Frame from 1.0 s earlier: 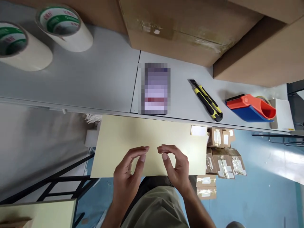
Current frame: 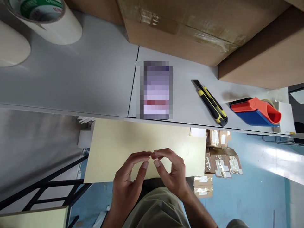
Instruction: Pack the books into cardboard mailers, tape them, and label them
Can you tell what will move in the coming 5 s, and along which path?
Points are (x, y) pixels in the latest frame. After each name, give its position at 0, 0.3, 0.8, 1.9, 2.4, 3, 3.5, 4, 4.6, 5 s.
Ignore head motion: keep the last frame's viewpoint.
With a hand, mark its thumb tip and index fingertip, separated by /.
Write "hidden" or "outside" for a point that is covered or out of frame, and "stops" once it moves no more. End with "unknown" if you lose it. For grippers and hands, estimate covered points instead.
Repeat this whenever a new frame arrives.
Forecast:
left hand: (144, 161)/(150, 157) (141, 176)/(144, 179) unknown
right hand: (155, 160)/(150, 154) (142, 174)/(137, 168) unknown

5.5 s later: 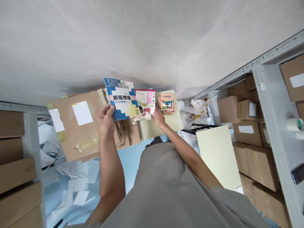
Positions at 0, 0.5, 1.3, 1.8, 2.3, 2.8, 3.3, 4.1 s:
blue and white textbook: (122, 99) (145, 105) (109, 108) (111, 107) (113, 106) (202, 123) (245, 165) (262, 187)
left hand: (114, 104)/(114, 103) (140, 111)/(138, 109) (101, 119)/(97, 117) (103, 128)/(99, 121) (107, 121)/(107, 119) (196, 127)/(190, 125) (242, 166)/(230, 159) (256, 187)/(251, 176)
right hand: (152, 114)/(153, 110) (155, 115)/(153, 113) (117, 110)/(119, 108) unknown

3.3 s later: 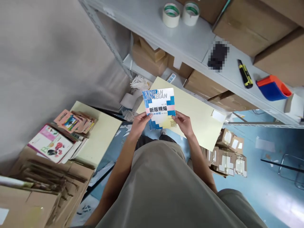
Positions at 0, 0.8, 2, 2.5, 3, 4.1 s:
blue and white textbook: (160, 108) (186, 112) (185, 111) (187, 113) (187, 122) (180, 116)
left hand: (154, 114)/(155, 113) (182, 118)/(179, 110) (182, 119)/(178, 110) (177, 116)/(171, 113) (176, 119)/(168, 118) (172, 115)/(165, 118)
right hand: (172, 116)/(170, 112) (190, 114)/(186, 114) (195, 113)/(188, 111) (199, 118)/(193, 115) (201, 121)/(198, 118) (195, 118)/(192, 122)

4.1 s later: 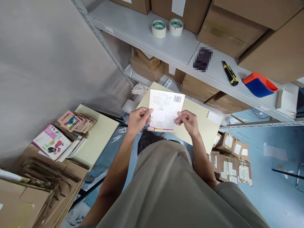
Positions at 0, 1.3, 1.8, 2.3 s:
blue and white textbook: (165, 111) (165, 106) (142, 110) (153, 109)
left hand: (155, 109)/(152, 114) (156, 108)/(154, 104) (150, 114)/(149, 113) (147, 107)/(147, 107)
right hand: (178, 112)/(178, 118) (173, 111)/(173, 110) (144, 124)/(142, 127) (159, 110)/(160, 113)

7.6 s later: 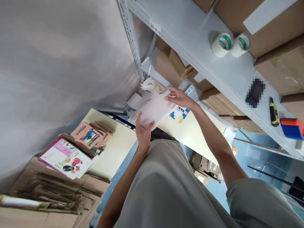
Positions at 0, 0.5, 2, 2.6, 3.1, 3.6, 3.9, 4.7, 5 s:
blue and white textbook: (179, 112) (179, 112) (179, 112) (179, 112) (179, 112) (189, 106) (195, 101) (205, 140) (202, 138)
translucent white wrapping sheet: (156, 109) (185, 126) (206, 138) (197, 133) (195, 131) (191, 129) (191, 130) (199, 133) (199, 133)
right hand: (163, 99)/(164, 89) (197, 135)/(197, 129) (223, 139)/(220, 138) (202, 133)/(200, 132) (177, 124)/(177, 128) (177, 123)/(177, 128) (177, 123)/(178, 128) (209, 150)/(205, 150) (203, 148)/(202, 148)

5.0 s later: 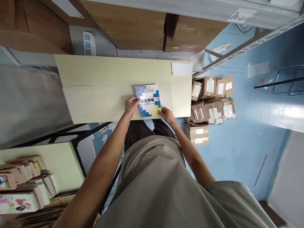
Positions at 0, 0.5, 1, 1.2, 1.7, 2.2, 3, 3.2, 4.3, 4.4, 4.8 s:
blue and white textbook: (149, 101) (148, 99) (148, 99) (147, 99) (148, 98) (148, 99) (146, 97) (146, 96) (129, 100) (128, 100) (123, 98)
translucent white wrapping sheet: (120, 102) (120, 102) (116, 102) (112, 102) (110, 101) (110, 101) (104, 99) (101, 99) (97, 101) (97, 101) (93, 102)
left hand: (143, 98)/(140, 99) (141, 97)/(138, 97) (140, 96)/(138, 97) (139, 96)/(138, 97) (145, 104)/(138, 95) (145, 104)/(138, 98) (154, 110)/(155, 100) (151, 112)/(152, 100) unknown
right hand: (159, 111)/(159, 112) (172, 105)/(174, 104) (159, 110)/(158, 111) (149, 111)/(149, 112) (148, 108)/(148, 109) (155, 91)/(156, 93) (153, 91)/(151, 87) (150, 97)/(145, 98) (124, 91)/(119, 86) (124, 91)/(119, 86) (131, 91)/(127, 91)

